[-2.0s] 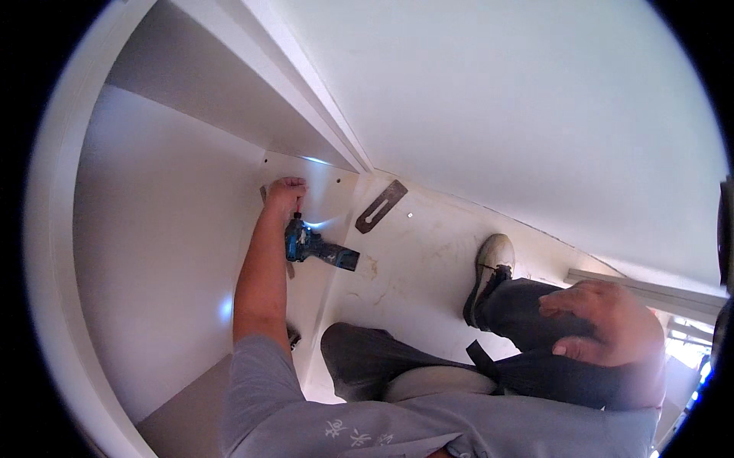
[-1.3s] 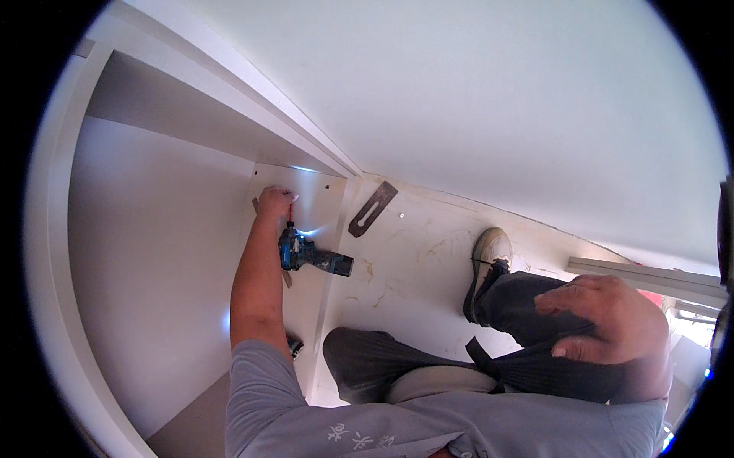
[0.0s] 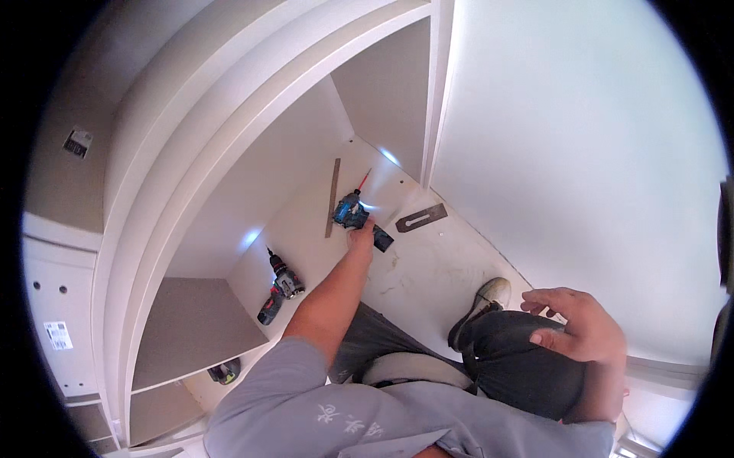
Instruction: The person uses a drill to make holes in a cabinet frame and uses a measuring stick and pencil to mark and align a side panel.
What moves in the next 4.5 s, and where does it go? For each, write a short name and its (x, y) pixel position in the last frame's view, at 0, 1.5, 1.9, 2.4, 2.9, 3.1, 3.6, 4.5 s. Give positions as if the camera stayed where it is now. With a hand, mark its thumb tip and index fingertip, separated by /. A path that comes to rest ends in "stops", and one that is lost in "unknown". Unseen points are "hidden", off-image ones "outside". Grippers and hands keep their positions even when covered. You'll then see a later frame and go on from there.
blue cordless impact driver with red bit: (358, 218) (253, 331) (209, 102) outside outside outside outside outside
left hand: (370, 221)/(365, 230) (245, 370)/(262, 305) (165, 74)/(245, 45) outside outside outside outside unknown
right hand: (534, 340)/(530, 298) (229, 9)/outside outside outside outside outside outside outside

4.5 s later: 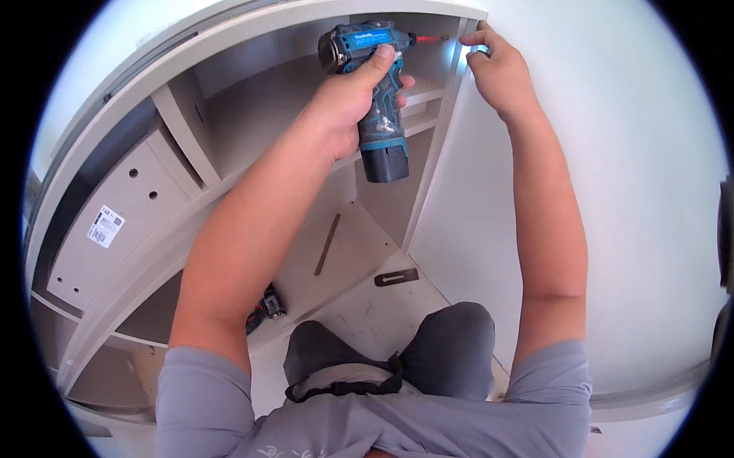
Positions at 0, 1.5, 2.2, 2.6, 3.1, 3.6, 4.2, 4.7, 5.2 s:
blue cordless impact driver with red bit: (374, 86) (380, 117) (375, 107) (380, 115) (373, 106) (330, 284) (264, 349) (255, 338) (272, 313)
left hand: (387, 47)/(400, 69) (390, 47)/(400, 64) (388, 51)/(398, 66) (392, 51)/(403, 66) (387, 53)/(395, 68) (340, 299)/(337, 280) (271, 351)/(268, 343) (261, 335)/(256, 331) (281, 314)/(276, 308)
right hand: (475, 54)/(466, 40) (466, 53)/(457, 45) (473, 56)/(463, 51) (465, 49)/(457, 48) (460, 101)/(454, 86) (456, 233)/(446, 227) (425, 270)/(421, 263) (392, 264)/(396, 256) (385, 261)/(392, 247)

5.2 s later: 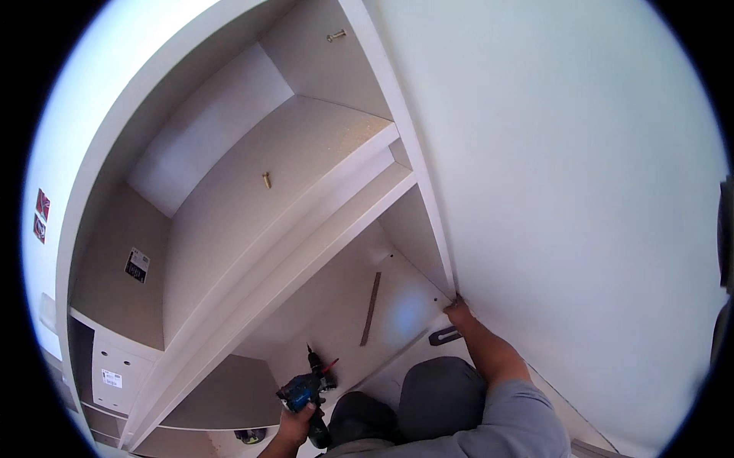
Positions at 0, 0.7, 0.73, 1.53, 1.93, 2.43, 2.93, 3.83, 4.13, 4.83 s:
blue cordless impact driver with red bit: (305, 402) (315, 412) (316, 412) (320, 416) (346, 381) (354, 343) (352, 337) (348, 344) stops
left hand: (313, 404)/(313, 394) (328, 416)/(327, 409) (327, 416)/(326, 409) (330, 417)/(325, 407) (349, 395)/(338, 372) (354, 355)/(346, 338) (352, 349)/(343, 333) (357, 426)/(351, 404) (366, 418)/(361, 394) (363, 421)/(359, 395)
right hand: (441, 309)/(448, 291) (433, 311)/(442, 296) (432, 311)/(441, 296) (435, 304)/(446, 276) (440, 289)/(448, 257) (447, 296)/(446, 259) (466, 335)/(464, 317) (476, 382)/(477, 375) (487, 384)/(485, 376) (461, 331)/(466, 309)

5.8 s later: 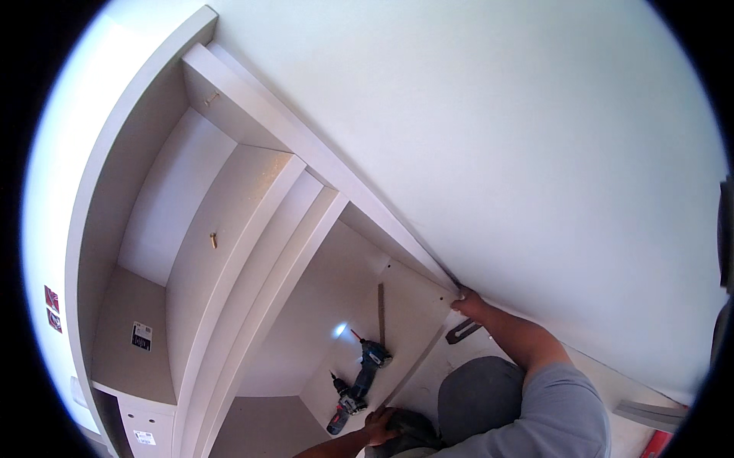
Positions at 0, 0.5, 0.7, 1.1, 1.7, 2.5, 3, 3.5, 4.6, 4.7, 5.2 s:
left hand: (401, 432)/(395, 409) (404, 431)/(398, 409) (409, 427)/(401, 405) (416, 415)/(408, 401) (416, 419)/(405, 396) (413, 424)/(402, 402) (413, 425)/(401, 403) (415, 424)/(403, 402) (416, 424)/(403, 402) (413, 424)/(398, 404) (406, 433)/(395, 422)
right hand: (449, 306)/(453, 289) (435, 295)/(439, 268) (424, 276)/(425, 235) (353, 205)/(353, 134) (347, 200)/(348, 145) (252, 106)/(265, 72) (243, 96)/(254, 71) (236, 54)/(242, 64) (240, 70)/(247, 76) (244, 54)/(255, 56) (317, 82)/(320, 79)

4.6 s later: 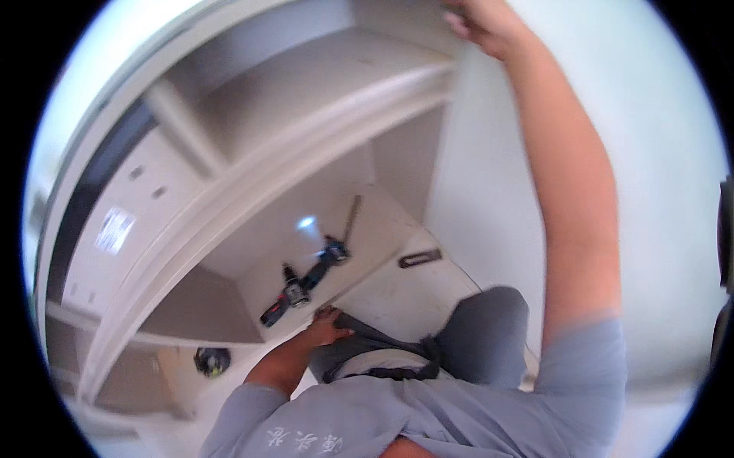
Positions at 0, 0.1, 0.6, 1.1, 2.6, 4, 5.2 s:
left hand: (346, 337)/(334, 315) (345, 335)/(332, 315) (339, 341)/(329, 329) (326, 345)/(318, 333) (316, 354)/(306, 333) (327, 355)/(307, 338) (314, 354)/(302, 335)
right hand: (434, 2)/(430, 6) outside/(440, 1) (460, 39)/(456, 37) (424, 156)/(427, 143) (398, 232)/(404, 223) (396, 233)/(402, 224) (418, 301)/(415, 296)

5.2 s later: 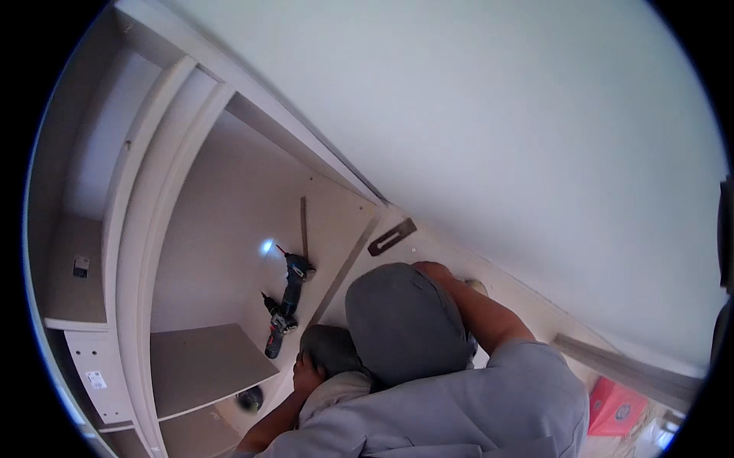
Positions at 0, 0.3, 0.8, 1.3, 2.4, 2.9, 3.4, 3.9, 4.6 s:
steel ruler: (304, 227) (304, 227) (304, 227) (304, 227) (304, 227) (304, 227) (304, 227) (304, 227) (312, 210)
left hand: (322, 369)/(306, 352) (324, 370)/(306, 349) (336, 356)/(321, 334) (337, 342)/(330, 325) (372, 385)/(372, 383) (335, 380)/(334, 376) (237, 368)/(233, 360) (309, 248)/(305, 242) (315, 218)/(313, 215)
right hand: (413, 280)/(411, 272) (436, 298)/(436, 292) (447, 301)/(450, 298) (457, 283)/(456, 284) (394, 322)/(382, 292) (378, 317)/(375, 298) (354, 343)/(342, 313) (398, 430)/(382, 392) (407, 430)/(404, 389)

